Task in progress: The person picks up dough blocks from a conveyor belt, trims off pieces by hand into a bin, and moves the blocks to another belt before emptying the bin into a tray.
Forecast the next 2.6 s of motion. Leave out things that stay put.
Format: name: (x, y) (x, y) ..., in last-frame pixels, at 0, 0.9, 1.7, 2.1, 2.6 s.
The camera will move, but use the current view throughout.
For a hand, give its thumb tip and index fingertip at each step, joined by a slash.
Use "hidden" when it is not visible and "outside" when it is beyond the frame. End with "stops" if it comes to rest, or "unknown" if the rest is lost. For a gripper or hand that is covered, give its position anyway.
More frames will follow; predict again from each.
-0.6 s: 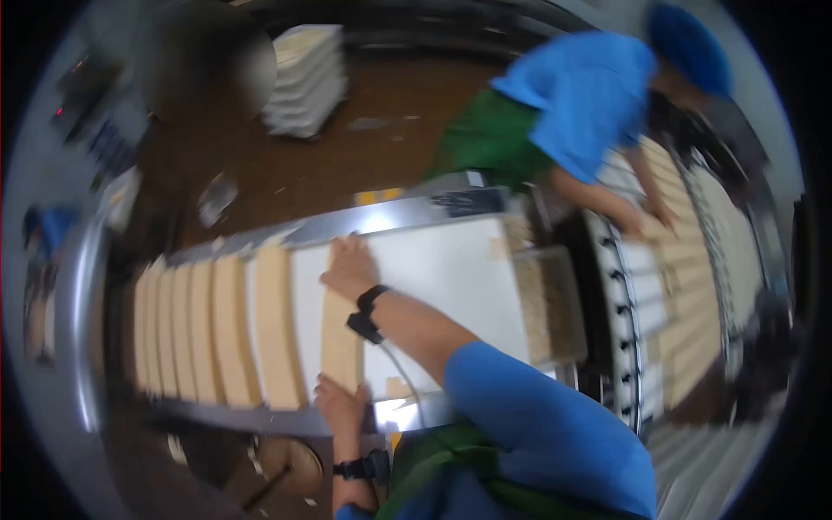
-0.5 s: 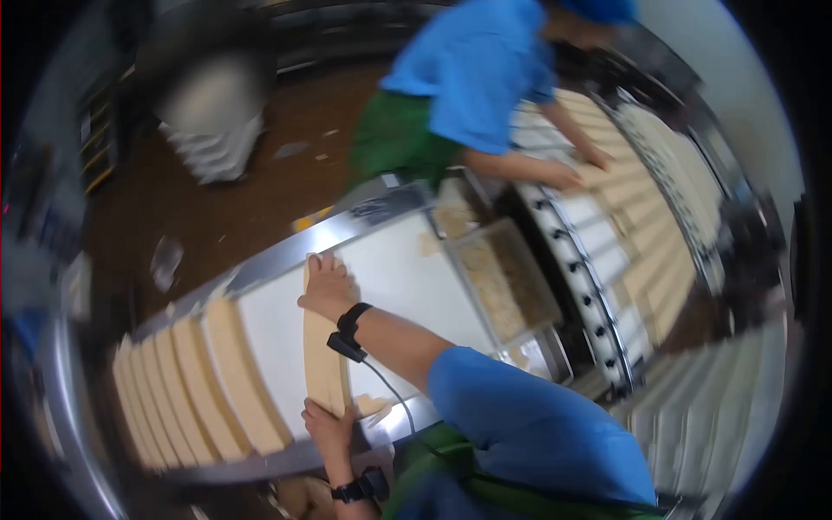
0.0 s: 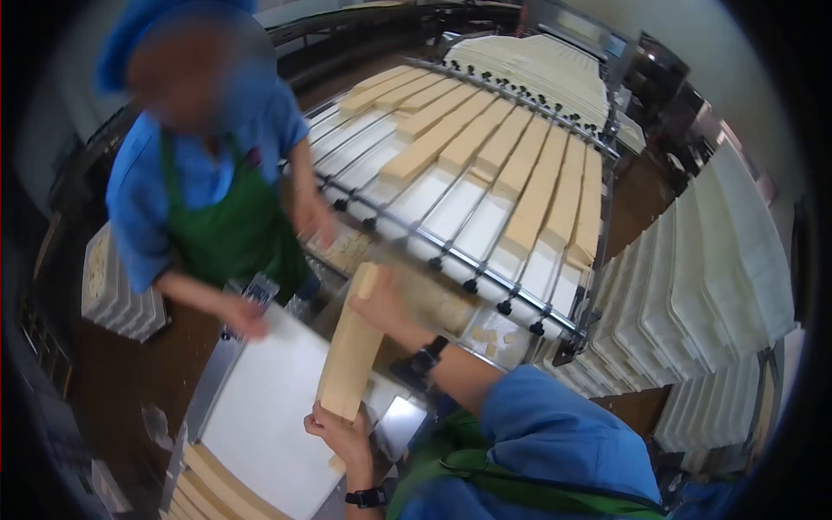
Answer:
long beige dough block: (351, 342) (452, 208) (475, 185) (477, 184) (469, 183)
small dough offcut: hidden hidden (422, 259) (365, 412) (350, 437)
left hand: (353, 413)/(316, 401) (432, 249)/(404, 224) (398, 283)/(381, 260) (340, 379)/(322, 371) (299, 470)/(278, 465)
right hand: (354, 300)/(379, 265) (472, 172)/(474, 174) (429, 230)/(424, 228) (432, 238)/(424, 231) (426, 225)/(425, 207)

